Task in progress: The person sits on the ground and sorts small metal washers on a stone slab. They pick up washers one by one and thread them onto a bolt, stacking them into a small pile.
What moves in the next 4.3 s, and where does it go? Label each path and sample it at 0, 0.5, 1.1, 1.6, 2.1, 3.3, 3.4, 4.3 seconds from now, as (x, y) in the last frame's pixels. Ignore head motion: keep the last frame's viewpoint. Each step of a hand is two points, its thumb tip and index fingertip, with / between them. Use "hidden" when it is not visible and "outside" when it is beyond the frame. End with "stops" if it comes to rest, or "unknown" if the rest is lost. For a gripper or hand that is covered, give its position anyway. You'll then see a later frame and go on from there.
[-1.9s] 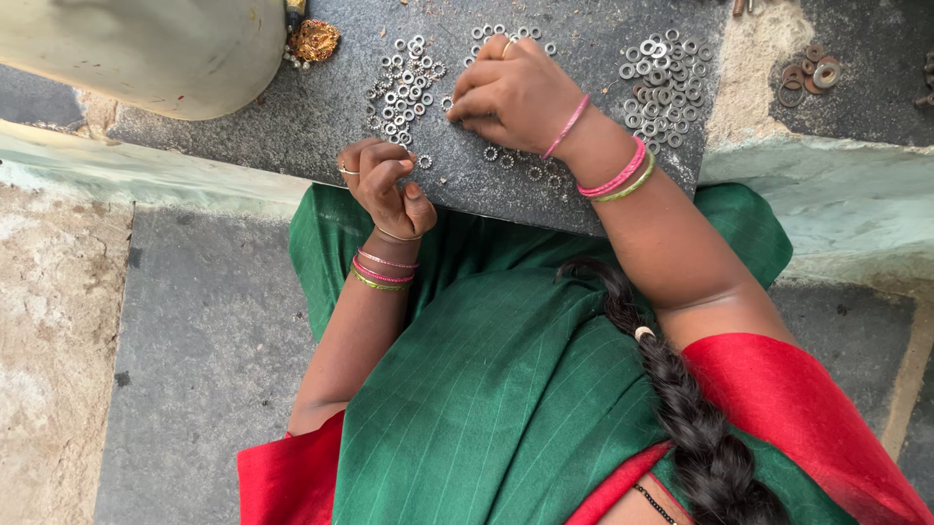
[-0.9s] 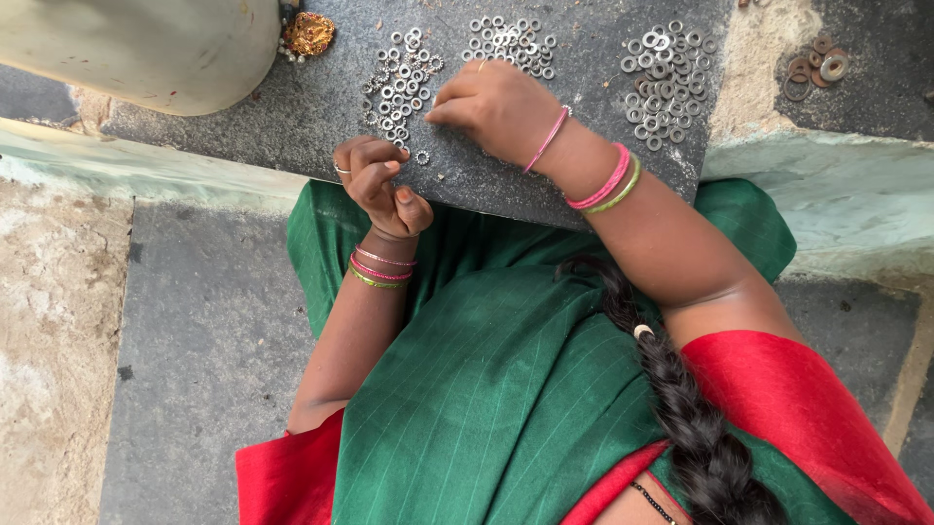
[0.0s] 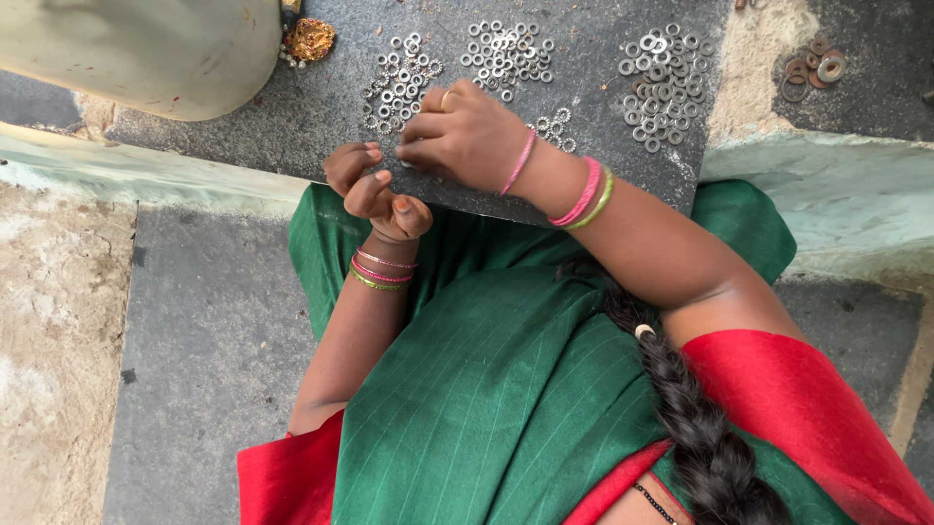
right hand: (418, 167)/(407, 157) (431, 162)/(409, 159) (484, 59)/(476, 61) (435, 110)/(416, 112) (450, 99)/(413, 77) (446, 105)/(431, 111) (440, 114)/(420, 111) (476, 85)/(472, 72)

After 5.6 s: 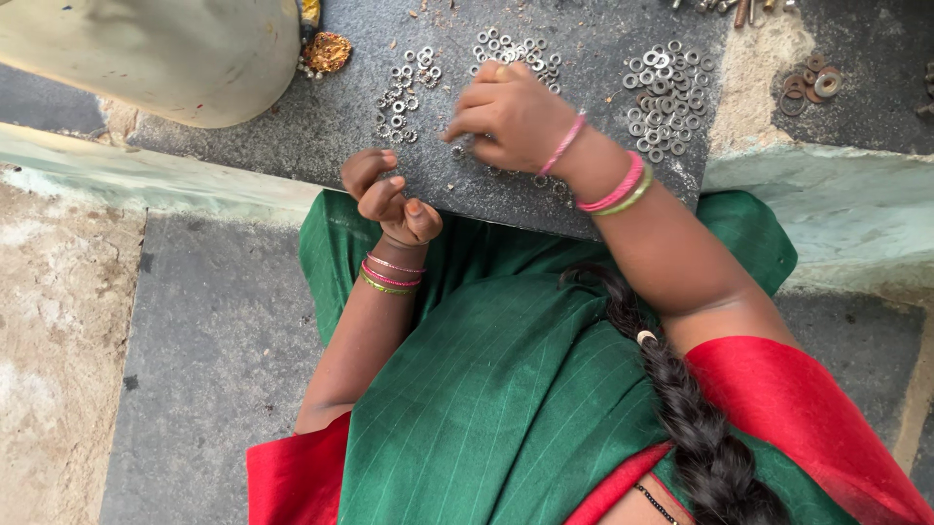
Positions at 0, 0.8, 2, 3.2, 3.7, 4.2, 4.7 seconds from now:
left hand: (416, 197)/(395, 182) (416, 198)/(396, 184) (415, 203)/(396, 187) (391, 197)/(373, 174) (396, 201)/(378, 177) stops
right hand: (474, 147)/(451, 142) (451, 122)/(449, 123) (515, 83)/(503, 81) (435, 169)/(401, 146) (456, 119)/(436, 110) (481, 99)/(454, 81) (459, 113)/(437, 101)

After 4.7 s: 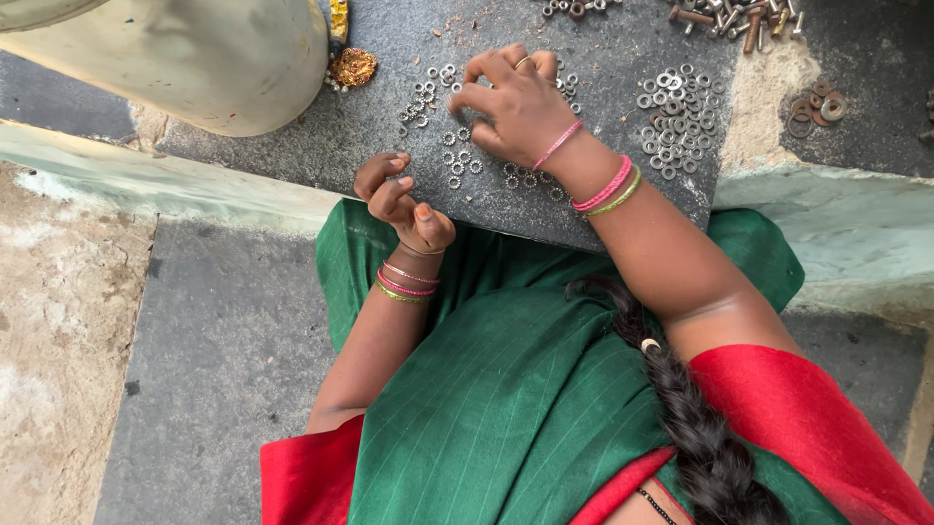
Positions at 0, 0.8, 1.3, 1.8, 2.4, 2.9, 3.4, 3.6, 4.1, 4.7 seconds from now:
pile of toothed lock washers: (531, 178) (531, 178) (531, 178) (531, 178) (531, 178) (531, 178) (563, 187) (549, 189) (505, 186) (491, 172)
left hand: (424, 204)/(406, 182) (424, 205)/(407, 182) (423, 204)/(407, 182) (422, 202)/(403, 181) (423, 186)/(400, 172) (416, 158)/(390, 127) (456, 144)/(455, 64) (453, 137)/(458, 58) (426, 113)/(410, 42) (360, 98)/(337, 39)
right hand: (481, 125)/(460, 113) (465, 128)/(425, 95) (449, 144)/(418, 117) (470, 100)/(441, 99) (494, 130)/(477, 139) (482, 154)/(456, 156) (547, 241)/(573, 146) (535, 245)/(545, 158) (472, 232)/(463, 156) (411, 177)/(396, 129)

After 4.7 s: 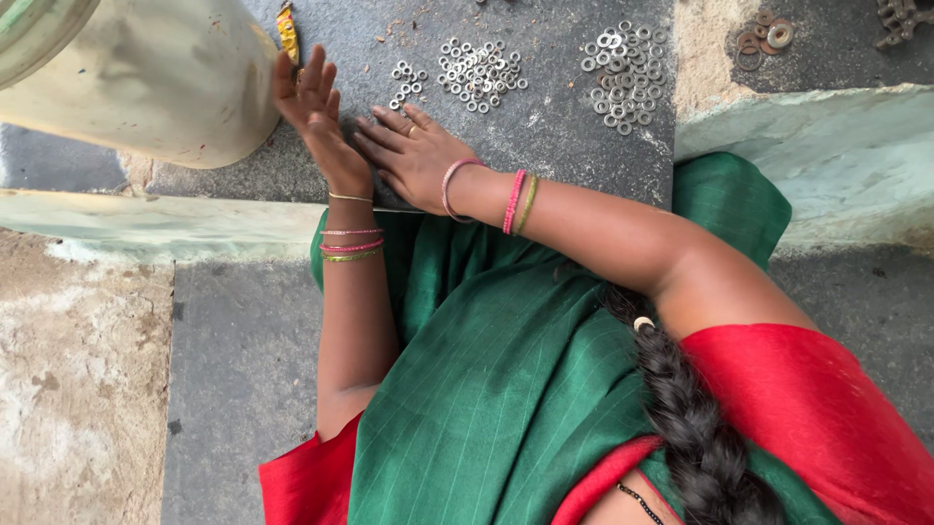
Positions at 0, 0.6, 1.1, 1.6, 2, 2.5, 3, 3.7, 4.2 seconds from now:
pile of toothed lock washers: (432, 151) (418, 140) hidden hidden hidden (400, 103) (426, 97) (469, 82) (469, 82)
pile of small silver washers: (480, 73) (480, 73) (465, 74) (492, 92) (509, 110) (527, 107) (547, 104) (640, 60) (640, 60)
left hand: (314, 108)/(286, 58) (474, 147)/(373, 93) (463, 142)/(419, 91) (412, 99)/(390, 66) (400, 96)/(382, 61) (386, 90)/(365, 50) (397, 90)/(394, 49) outside (579, 62)/(616, 22)
right hand: (384, 176)/(361, 133) (404, 108)/(398, 98) (450, 102)/(434, 38) (468, 117)/(456, 103) (462, 146)/(447, 118) (477, 129)/(459, 92) (480, 124)/(462, 86) (731, 11)/(745, 7) (761, 11)/(779, 18)

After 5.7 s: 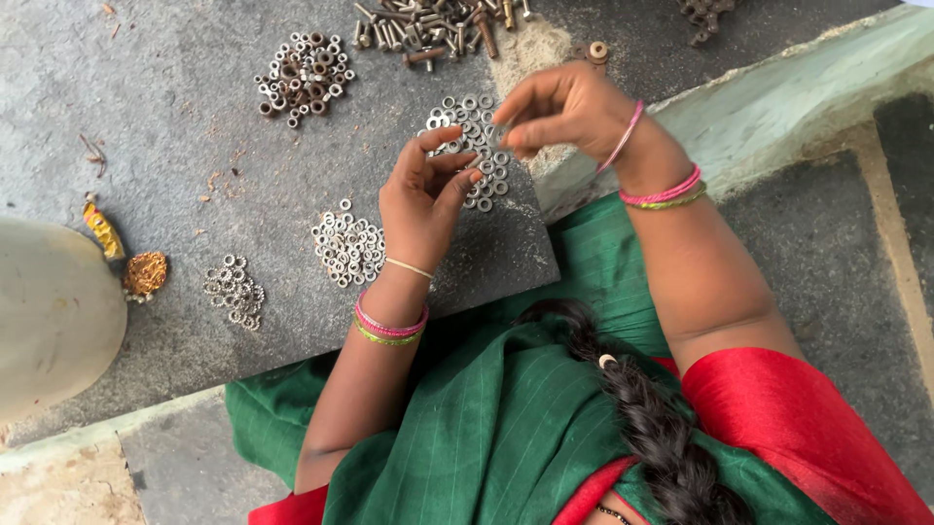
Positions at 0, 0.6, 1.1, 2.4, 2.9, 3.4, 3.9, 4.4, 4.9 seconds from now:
steel bolt: hidden hidden (475, 152) (470, 163) (466, 164) (463, 164) (458, 155) (440, 145) (436, 147)
large silver washer: (501, 137) (475, 157) (474, 153) hidden hidden hidden hidden hidden hidden
large dark rusty washer: (547, 93) (547, 93) (547, 93) (578, 80) (575, 96) (527, 125) (478, 150) (452, 146) (437, 148)
left hand: (478, 172)/(457, 131) (476, 181)/(424, 103) (477, 172)/(448, 121) (475, 171)/(473, 153) (475, 172)/(475, 153) (467, 174)/(452, 151) (451, 166)/(437, 150) (424, 149)/(424, 142) (418, 147)/(422, 149)
right hand: (518, 137)/(504, 120) (493, 168)/(480, 152) (483, 169)/(479, 145) (578, 90)/(566, 53) (574, 105)/(579, 76) (535, 130)/(517, 121) (488, 149)/(468, 132) (461, 150)/(452, 130) (454, 142)/(443, 128)

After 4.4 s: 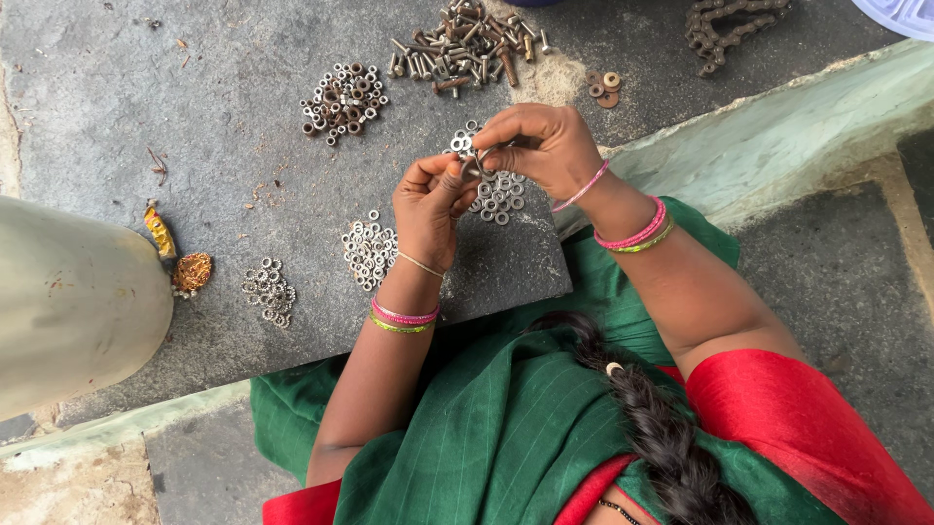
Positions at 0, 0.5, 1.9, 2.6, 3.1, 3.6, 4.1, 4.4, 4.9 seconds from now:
large silver washer: hidden hidden (485, 167) (480, 163) (467, 158) (475, 166) hidden hidden hidden
small beige washer: (611, 79) (611, 79) (611, 79) (621, 82) (620, 78) (492, 137) (484, 148) (480, 154) (473, 163)
left hand: (454, 165)/(454, 160) (448, 164)/(452, 167) (497, 180)/(488, 145) (487, 176)/(476, 141) (477, 172)/(462, 136) (485, 182)/(473, 142) (480, 186)/(474, 145) (480, 188)/(472, 147) (476, 180)/(465, 137)
right hand: (487, 165)/(480, 147) (482, 157)/(472, 144) (503, 151)/(509, 140) (616, 91)/(625, 76) (619, 75)/(623, 67) (505, 154)/(506, 142) (485, 180)/(473, 166) (483, 189)/(479, 174) (523, 125)/(507, 112)

